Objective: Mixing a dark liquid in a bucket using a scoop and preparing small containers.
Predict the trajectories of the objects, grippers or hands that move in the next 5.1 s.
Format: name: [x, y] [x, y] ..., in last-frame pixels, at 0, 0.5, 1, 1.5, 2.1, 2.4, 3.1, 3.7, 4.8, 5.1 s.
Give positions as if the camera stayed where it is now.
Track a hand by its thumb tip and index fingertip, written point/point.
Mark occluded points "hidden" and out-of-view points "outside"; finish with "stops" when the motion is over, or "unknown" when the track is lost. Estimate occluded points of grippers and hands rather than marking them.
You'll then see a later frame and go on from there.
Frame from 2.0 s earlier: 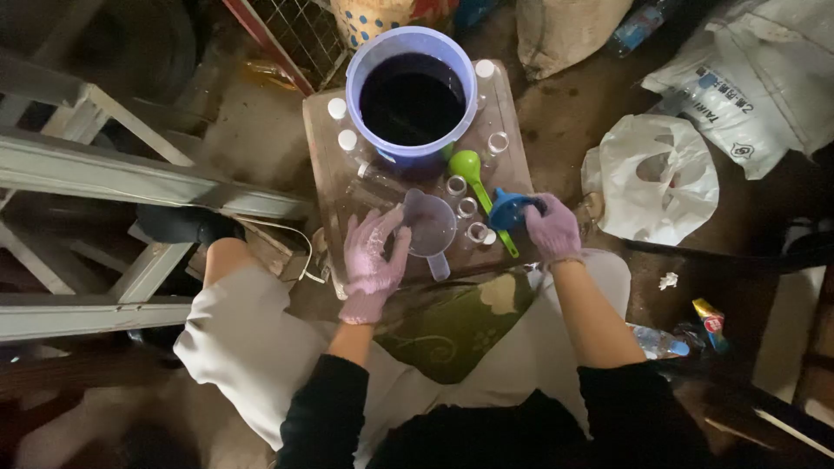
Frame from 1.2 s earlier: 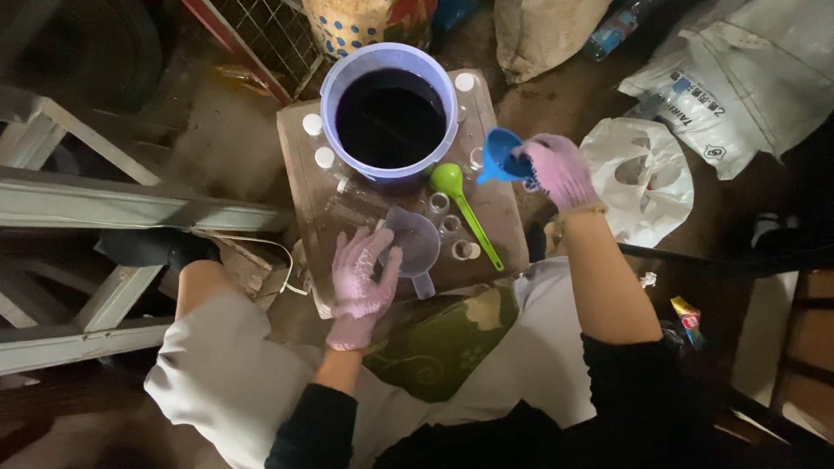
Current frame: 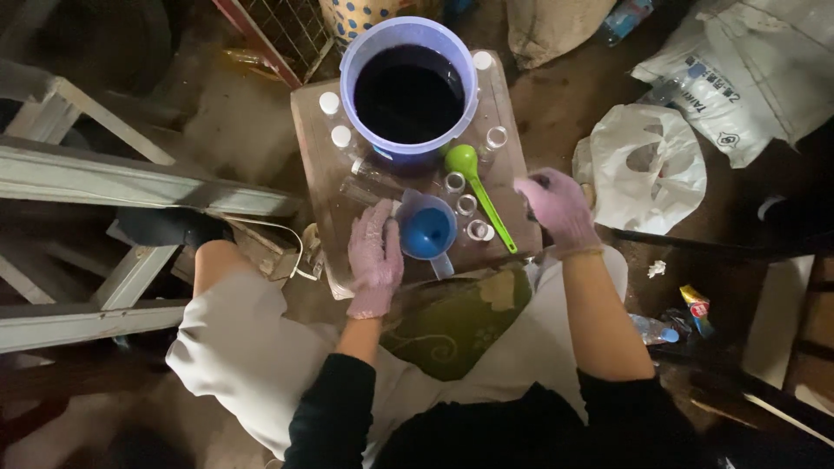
green long-handled scoop: [481, 194] [482, 192] [477, 191] [500, 176] [487, 83] [426, 54] [440, 67] [429, 74] [431, 72] [445, 55]
left hand: [393, 222]/[392, 203] [406, 224]/[405, 205] [417, 225]/[417, 201] [422, 224]/[415, 199] [367, 77]/[328, 44] [358, 90]/[331, 52] [354, 81]/[334, 50] [360, 81]/[347, 37] [361, 86]/[340, 53] [357, 74]/[341, 55]
right hand: [513, 185]/[521, 188] [500, 245]/[514, 229] [504, 245]/[518, 229] [540, 227]/[540, 210] [552, 94]/[552, 89] [456, 68]/[451, 47] [404, 48]/[417, 50] [402, 60]/[414, 64] [403, 61]/[422, 79] outside/[456, 8]

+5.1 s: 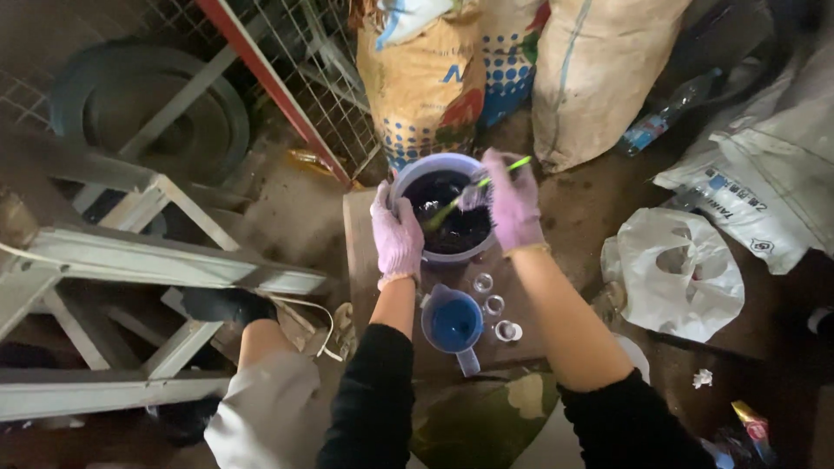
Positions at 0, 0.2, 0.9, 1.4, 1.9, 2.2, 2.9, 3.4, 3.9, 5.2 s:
green long-handled scoop: [472, 190] [462, 187] [462, 188] [451, 199] [448, 201] [455, 202] [449, 195] stops
right hand: [475, 149]/[482, 156] [468, 158]/[470, 168] [438, 176]/[452, 169] [426, 197]/[435, 191] [435, 198]/[450, 198] [452, 170]/[461, 176] [435, 195]/[455, 195] [434, 173]/[447, 169] [436, 196]/[444, 190] [430, 189]/[436, 181]

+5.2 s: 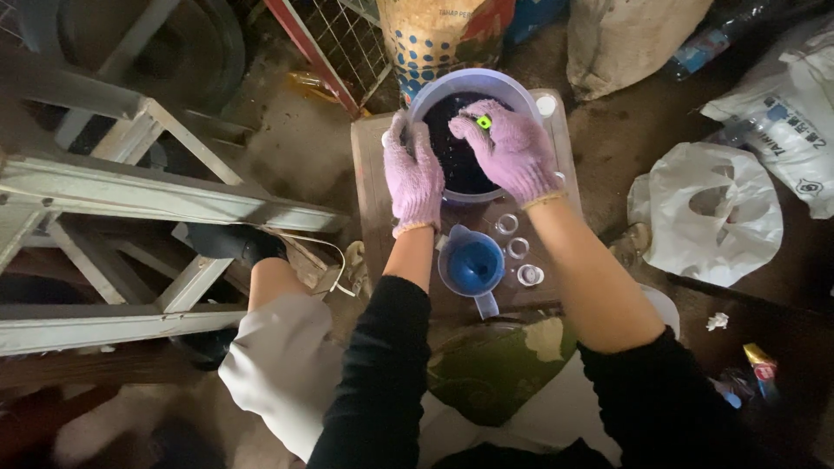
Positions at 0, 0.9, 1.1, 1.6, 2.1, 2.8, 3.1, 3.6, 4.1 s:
green long-handled scoop: [482, 124] [475, 130] [480, 130] [481, 122] [481, 117] [474, 130] [480, 119] [500, 122] [524, 127]
left hand: [418, 124]/[400, 116] [418, 124]/[401, 117] [413, 123]/[411, 113] [411, 126]/[421, 130] [414, 121]/[412, 120] [419, 129]/[402, 118] [417, 125]/[402, 115] [418, 128]/[402, 119] [419, 124]/[408, 116]
right hand: [455, 115]/[463, 106] [463, 130]/[477, 131] [475, 100]/[471, 107] [492, 88]/[498, 95] [459, 114]/[471, 116] [465, 129]/[476, 135] [453, 118]/[470, 128] [533, 79]/[537, 89] [596, 95]/[613, 96]

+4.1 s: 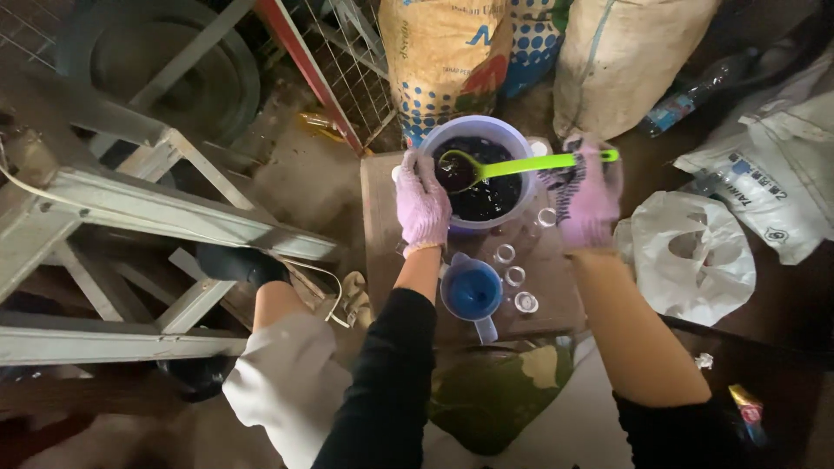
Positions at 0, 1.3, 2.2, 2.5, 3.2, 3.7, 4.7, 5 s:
green long-handled scoop: [519, 165] [485, 169] [476, 173] [479, 168] [495, 162] [485, 158] [476, 169] [475, 170]
left hand: [426, 161]/[417, 154] [424, 170]/[414, 154] [446, 152]/[419, 159] [454, 152]/[425, 158] [455, 161]/[423, 163] [444, 154]/[428, 158] [448, 151]/[430, 163] [432, 157]/[428, 164]
right hand: [577, 142]/[591, 144] [465, 158]/[484, 161] [458, 175]/[474, 175] [464, 165]/[471, 167] [510, 120]/[511, 136] [466, 149]/[483, 155] [460, 172]/[469, 167] [466, 171]/[467, 162]

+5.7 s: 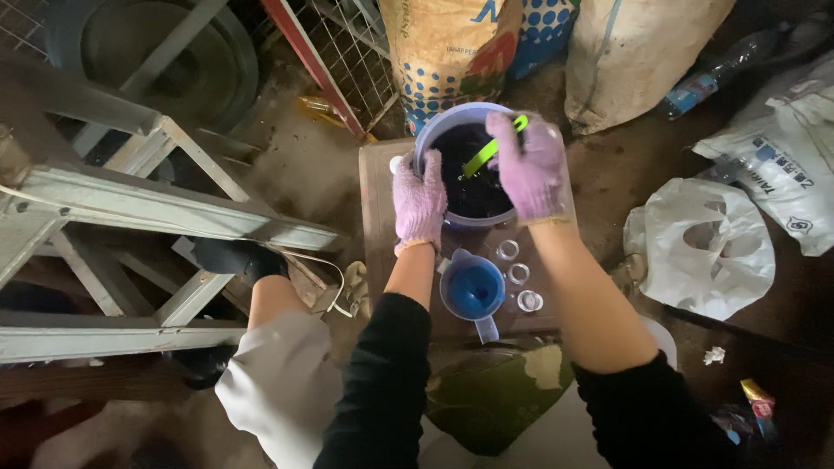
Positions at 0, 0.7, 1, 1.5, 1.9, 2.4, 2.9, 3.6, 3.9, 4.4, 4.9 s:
right hand: [476, 124]/[488, 144] [468, 141]/[476, 138] [458, 160]/[474, 163] [462, 157]/[479, 164] [476, 130]/[484, 139] [472, 140]/[479, 137] [468, 145]/[477, 148] [466, 150]/[485, 159] [473, 128]/[483, 133] [464, 148]/[485, 152] [462, 147]/[472, 136]

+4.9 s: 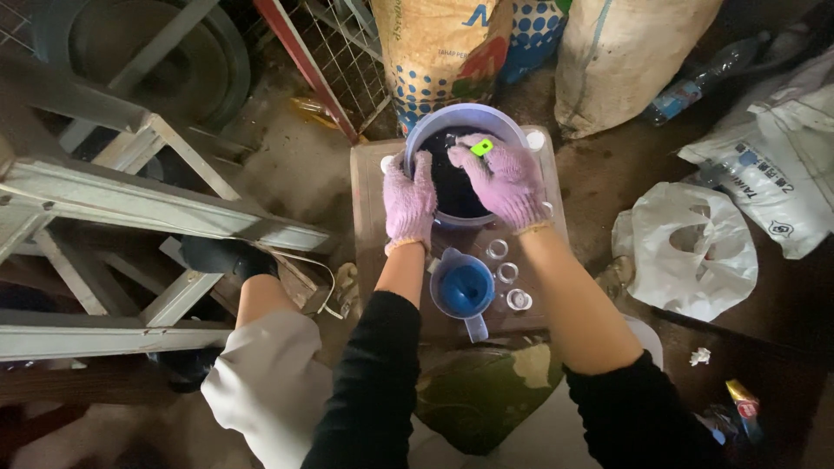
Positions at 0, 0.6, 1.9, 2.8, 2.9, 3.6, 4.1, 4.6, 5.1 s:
green long-handled scoop: [478, 150] [471, 147] [478, 156] [480, 154] [476, 154] [475, 169] [497, 144] [472, 164] [489, 161]
left hand: [420, 153]/[415, 156] [420, 151]/[413, 157] [421, 151]/[416, 156] [425, 149]/[421, 163] [425, 147]/[422, 157] [423, 158]/[420, 167] [426, 159]/[407, 129] stops
right hand: [448, 148]/[458, 137] [448, 151]/[457, 138] [465, 144]/[473, 141] [455, 143]/[468, 138] [451, 155]/[465, 149] [466, 170]/[467, 168] [474, 139]/[479, 135] [464, 155]/[467, 150] [455, 156]/[461, 143]

